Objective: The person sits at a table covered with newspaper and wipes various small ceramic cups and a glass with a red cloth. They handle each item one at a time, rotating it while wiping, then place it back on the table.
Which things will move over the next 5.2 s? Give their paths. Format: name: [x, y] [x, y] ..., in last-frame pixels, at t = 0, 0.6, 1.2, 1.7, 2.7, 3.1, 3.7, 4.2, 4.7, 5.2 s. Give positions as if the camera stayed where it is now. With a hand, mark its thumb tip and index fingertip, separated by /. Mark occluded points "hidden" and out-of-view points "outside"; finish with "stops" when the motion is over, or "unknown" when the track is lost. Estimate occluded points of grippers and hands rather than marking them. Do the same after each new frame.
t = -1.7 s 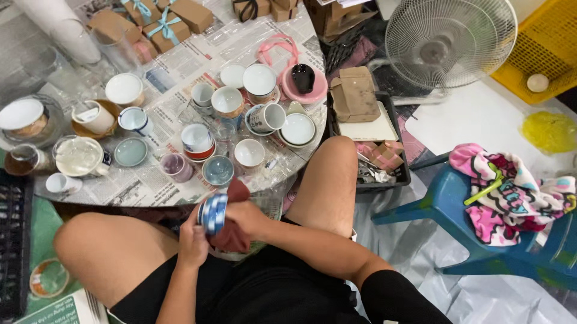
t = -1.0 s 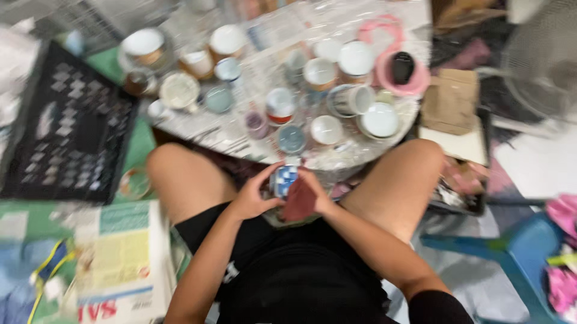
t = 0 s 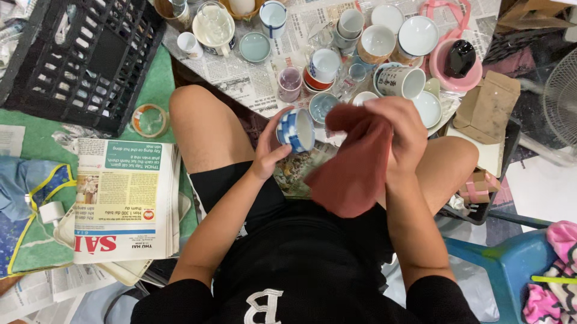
blue and white checkered ceramic cup: [296, 131] [303, 142] [309, 152] [322, 156] hidden hidden hidden hidden [316, 140] [313, 144]
red cloth: [353, 162] [273, 142] [319, 159] [337, 158] [298, 161] [302, 154] [307, 157] [309, 155] [314, 153] [298, 153]
left hand: [289, 148]/[290, 108] [279, 130]/[295, 118] [313, 161]/[307, 140] [323, 186]/[321, 133] [308, 157]/[319, 136] [314, 170]/[320, 145] [304, 151]/[320, 147] [309, 159]/[320, 151] [318, 173]/[316, 140] [295, 146]/[307, 131]
right hand: [367, 122]/[368, 107] [295, 145]/[293, 135] [321, 163]/[308, 150] [324, 149]/[317, 136] [310, 173]/[308, 134] [300, 179]/[308, 132] [309, 177]/[314, 132] [318, 167]/[313, 137] [344, 132]/[318, 129] [310, 158]/[308, 116]

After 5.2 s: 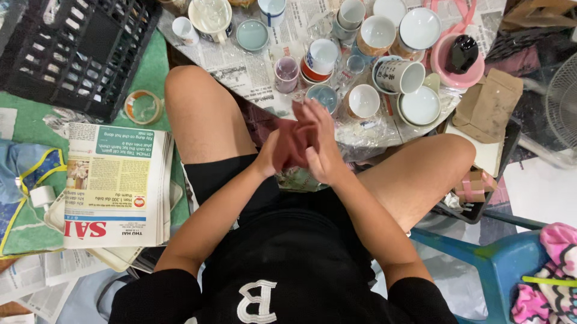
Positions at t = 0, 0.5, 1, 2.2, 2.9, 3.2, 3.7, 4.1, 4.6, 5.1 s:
blue and white checkered ceramic cup: [310, 136] [307, 140] [303, 145] [304, 145] [303, 136] [280, 96] [257, 28] [257, 30] [258, 28] [254, 19]
red cloth: [294, 144] [298, 152] [315, 141] [319, 162] [319, 160] [322, 177] [318, 145] [314, 150] [310, 146] [317, 147]
left hand: [292, 138]/[305, 123] [304, 147]/[311, 135] [311, 161]/[307, 128] [310, 164]/[310, 119] [314, 154]/[298, 111] [294, 116]/[270, 68] [268, 50]/[248, 11] [268, 52]/[245, 13] [269, 52]/[249, 13] [288, 78]/[291, 50]
right hand: [306, 150]/[306, 107] [299, 162]/[292, 127] [335, 136]/[318, 102] [319, 137]/[320, 134] [313, 132]/[302, 124] [320, 154]/[304, 152] [304, 134]/[295, 130] [292, 144]/[291, 151] [292, 138]/[289, 146] [312, 131]/[300, 128]

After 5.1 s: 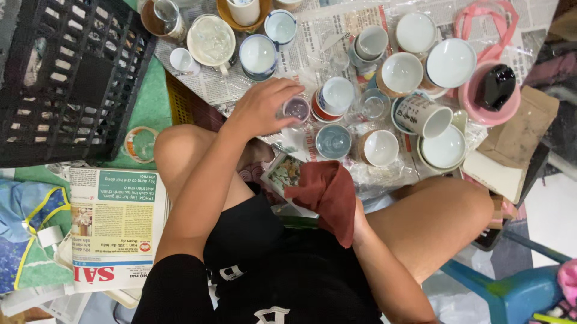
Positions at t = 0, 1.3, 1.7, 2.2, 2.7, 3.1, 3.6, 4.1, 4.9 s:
red cloth: [326, 196] [319, 194] [332, 189] [329, 190] [331, 185] [322, 195] [321, 205] [312, 185] [300, 213]
small clear stemmed glass: hidden [298, 179] [302, 176] [302, 172] [308, 171] [310, 182] [311, 182] [304, 150] [302, 185]
left hand: [296, 123]/[300, 93] [306, 186]/[312, 166] [313, 183]/[309, 159] [306, 167]/[306, 172] [310, 176]/[311, 157] [311, 191]/[322, 166] [322, 192]/[330, 171] [293, 140]/[299, 134] [296, 185]/[314, 165]
right hand: [322, 180]/[308, 172] [321, 179]/[317, 173] [339, 173]/[343, 168] [330, 189]/[334, 180] [345, 176]/[339, 172] [332, 172]/[320, 175] [316, 191]/[318, 173] [332, 185]/[333, 157] [313, 205]/[300, 195]

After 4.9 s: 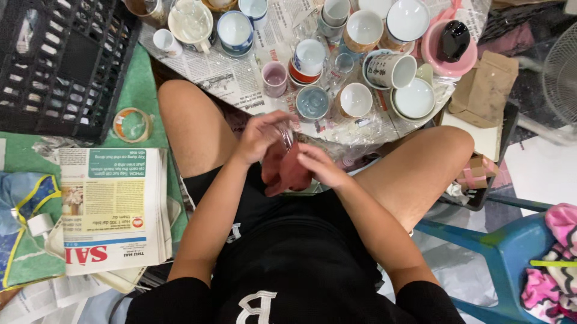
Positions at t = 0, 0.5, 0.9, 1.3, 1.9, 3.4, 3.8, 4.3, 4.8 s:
red cloth: [287, 167] [295, 158] [321, 134] [309, 145] [315, 136] [289, 181] [300, 145] [313, 135] [302, 133]
small clear stemmed glass: [285, 134] [281, 123] [292, 127] [290, 131] [285, 135] [273, 142] [266, 138] [282, 155] [248, 137]
left hand: [279, 131]/[294, 117] [293, 126]/[282, 116] [302, 141]/[289, 123] [284, 112]/[288, 133] [271, 115]/[287, 120] [276, 142]/[278, 135] [233, 110]/[257, 121] [269, 120]/[290, 125] [235, 102]/[254, 127]
right hand: [298, 155]/[286, 153] [301, 138]/[296, 136] [321, 134]/[323, 118] [320, 135]/[317, 124] [336, 127]/[322, 125] [308, 148]/[294, 149] [339, 131]/[309, 123] [345, 123]/[314, 108] [339, 123]/[327, 115]

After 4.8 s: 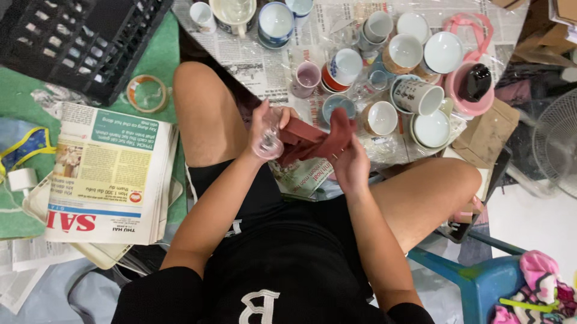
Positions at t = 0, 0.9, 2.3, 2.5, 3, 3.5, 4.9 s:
red cloth: [317, 140] [313, 170] [318, 153] [335, 148] [338, 168] [320, 166] [320, 176]
small clear stemmed glass: [269, 135] [294, 136] [303, 157] [309, 159] [306, 172] [298, 170] [299, 163]
left hand: [263, 98]/[277, 126] [279, 100]/[287, 120] [311, 162]/[308, 147] [313, 165]/[310, 147] [302, 162]/[302, 166] [293, 173]/[295, 168] [271, 158]/[285, 144]
right hand: [357, 137]/[345, 127] [351, 153]/[341, 141] [332, 153]/[327, 153] [342, 152]/[336, 152] [333, 175]/[341, 156] [326, 175]/[318, 155] [322, 152]/[313, 140]

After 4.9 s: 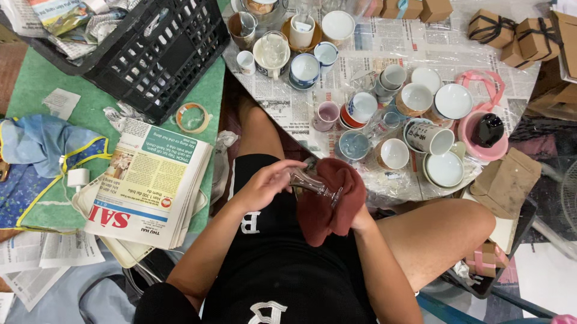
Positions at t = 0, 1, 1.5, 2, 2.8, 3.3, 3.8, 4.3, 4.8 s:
red cloth: [332, 202] [310, 201] [303, 197] [306, 199] [314, 204] [305, 208] [334, 187] [330, 197] [333, 191]
small clear stemmed glass: [313, 184] [305, 205] [296, 185] [298, 179] [311, 190] [306, 196] [299, 182] [316, 196] [320, 189]
left hand: [289, 178]/[302, 167] [304, 198]/[310, 182] [312, 195]/[300, 178] [295, 173]/[297, 164] [308, 194]/[314, 177] [318, 209]/[312, 186] [312, 189]/[308, 179] [321, 208]/[322, 181] [323, 200]/[323, 170]
right hand: [336, 180]/[328, 170] [319, 182]/[295, 179] [301, 201]/[304, 186] [318, 197]/[317, 172] [335, 209]/[322, 180] [302, 212]/[307, 197] [326, 190]/[330, 172] [334, 184]/[329, 178] [336, 180]/[335, 173]

